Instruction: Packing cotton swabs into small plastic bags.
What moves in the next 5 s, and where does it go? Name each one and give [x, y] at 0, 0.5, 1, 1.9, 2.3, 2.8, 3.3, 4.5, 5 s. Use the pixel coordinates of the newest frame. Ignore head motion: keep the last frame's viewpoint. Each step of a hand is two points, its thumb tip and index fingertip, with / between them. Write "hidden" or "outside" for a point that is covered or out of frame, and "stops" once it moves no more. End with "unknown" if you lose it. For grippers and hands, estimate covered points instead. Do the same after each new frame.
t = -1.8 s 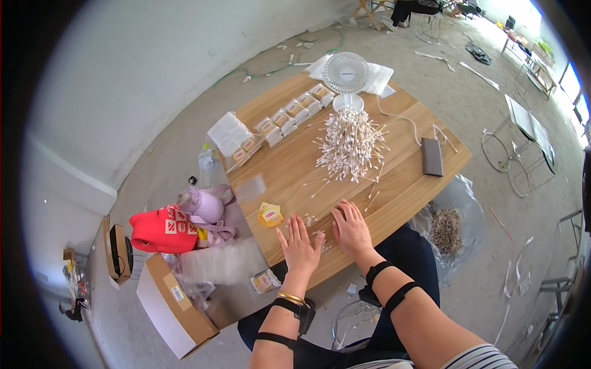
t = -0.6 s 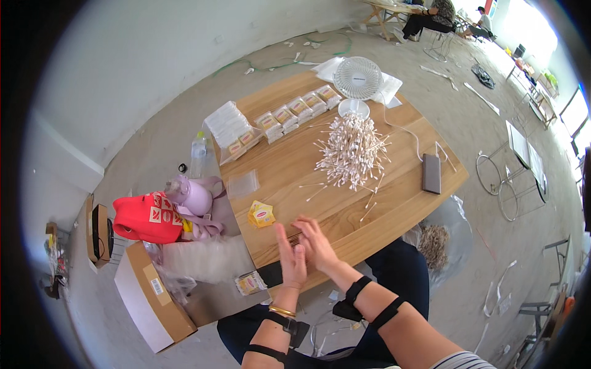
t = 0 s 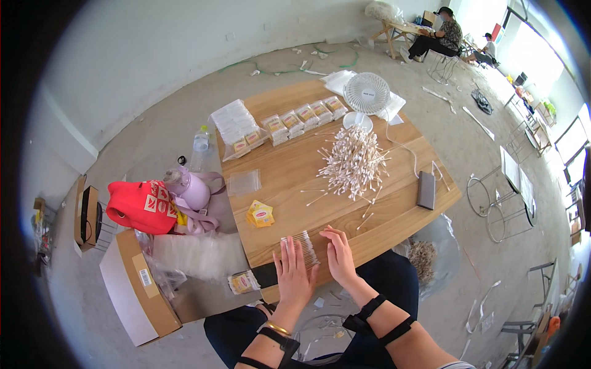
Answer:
row of cotton swabs: [302, 250] [303, 247] [299, 252] [301, 251] [301, 250] [302, 252] [306, 261] [304, 263] [301, 264]
left hand: [317, 266]/[295, 243] [319, 254]/[292, 232] [310, 293]/[292, 269] [312, 287]/[287, 267] [313, 286]/[293, 263] [316, 275]/[297, 252] [317, 274]/[297, 252] [307, 275]/[277, 255] [308, 278]/[281, 257]
right hand: [330, 244]/[323, 235] [339, 248]/[331, 238] [317, 264]/[313, 253] [327, 274]/[323, 258] [314, 264]/[306, 252] [314, 259]/[305, 248] [314, 251]/[303, 240] [311, 278]/[312, 247] [305, 278]/[308, 248]

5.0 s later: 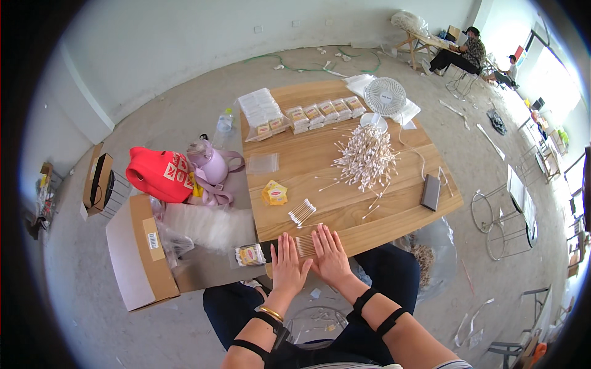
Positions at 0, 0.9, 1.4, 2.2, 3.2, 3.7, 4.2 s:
left hand: [312, 259]/[289, 237] [307, 271]/[297, 252] [306, 265]/[295, 249] [307, 262]/[294, 245] [318, 259]/[299, 236] [316, 259]/[297, 237] [301, 273]/[296, 257]

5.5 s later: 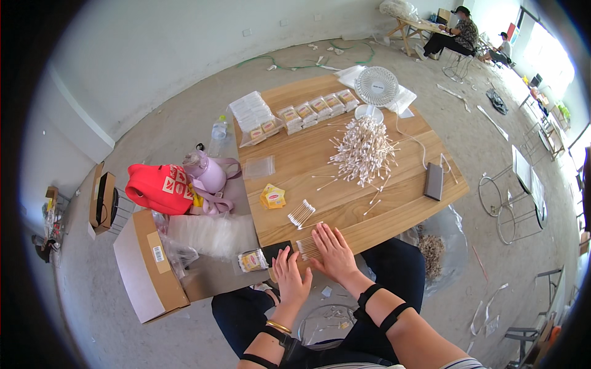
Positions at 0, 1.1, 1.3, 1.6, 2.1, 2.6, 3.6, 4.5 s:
row of cotton swabs: hidden [309, 249] [309, 249] [309, 248] [309, 246] [283, 253] [278, 255] [276, 255]
left hand: [308, 270]/[297, 252] [310, 269]/[298, 249] [310, 267]/[297, 246] [313, 264]/[298, 244] [311, 258]/[294, 238] [234, 252]/[242, 258] [244, 249]/[252, 262] [240, 247]/[248, 261]

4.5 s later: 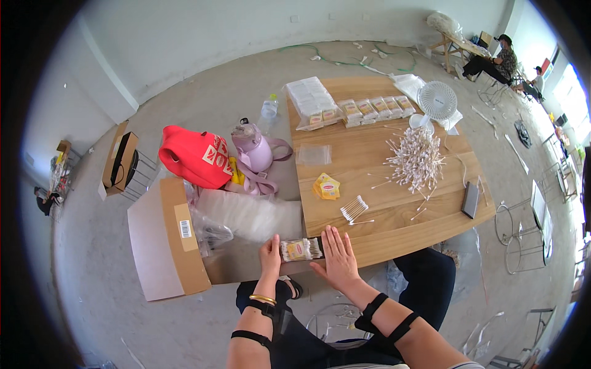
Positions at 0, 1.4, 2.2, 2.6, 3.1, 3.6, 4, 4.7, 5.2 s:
small bunch of cotton swabs: [354, 208] [354, 227] [353, 226] [354, 227] [355, 226] [356, 227] [346, 231] stops
left hand: [272, 234]/[277, 249] [358, 247]/[350, 219] [356, 246]/[348, 219] [357, 246]/[349, 220] [359, 246]/[353, 220] [357, 243]/[342, 218] [354, 244]/[330, 220] [351, 251]/[339, 227] [351, 250]/[335, 226]
right hand: [306, 265]/[320, 232] [375, 185]/[375, 178] [413, 216]/[413, 205] [374, 206]/[375, 205] [368, 212]/[368, 210] [359, 241]/[366, 212] [349, 244]/[356, 216] [343, 246]/[352, 218] [366, 236]/[376, 209]

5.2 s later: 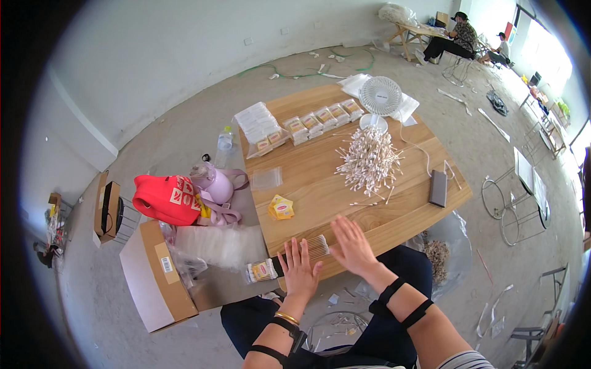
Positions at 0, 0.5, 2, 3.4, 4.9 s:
left hand: [321, 262]/[302, 241] [318, 262]/[293, 243] [312, 270]/[299, 256] [318, 261]/[298, 243] [249, 256]/[255, 267]

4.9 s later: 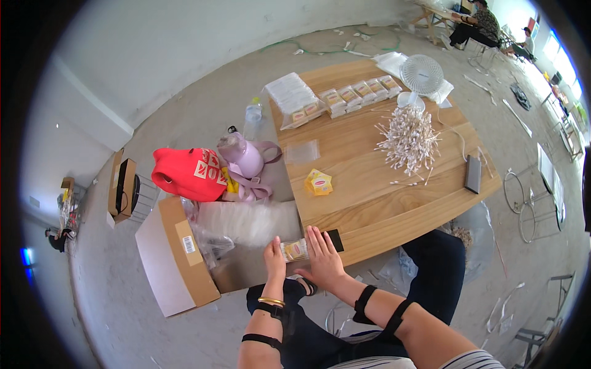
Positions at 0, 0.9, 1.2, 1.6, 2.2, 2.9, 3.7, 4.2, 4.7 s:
small plastic bag with yellow label: [295, 250] [290, 249] [285, 249] [289, 248] [288, 247] [274, 257] [332, 308] [381, 329] [373, 325]
left hand: [277, 236]/[281, 247] [291, 245]/[293, 243] [290, 245]/[293, 243] [291, 244]/[295, 242] [291, 242]/[295, 241] [282, 248]/[285, 245] [315, 288]/[298, 263] [352, 311]/[354, 300] [357, 299]/[354, 295]
right hand: [299, 269]/[308, 233] [314, 251]/[305, 243] [306, 257]/[298, 250] [311, 256]/[304, 251] [315, 243]/[317, 233] [292, 248]/[291, 238] [338, 288]/[338, 281] [396, 291]/[391, 285] [377, 296]/[375, 287]

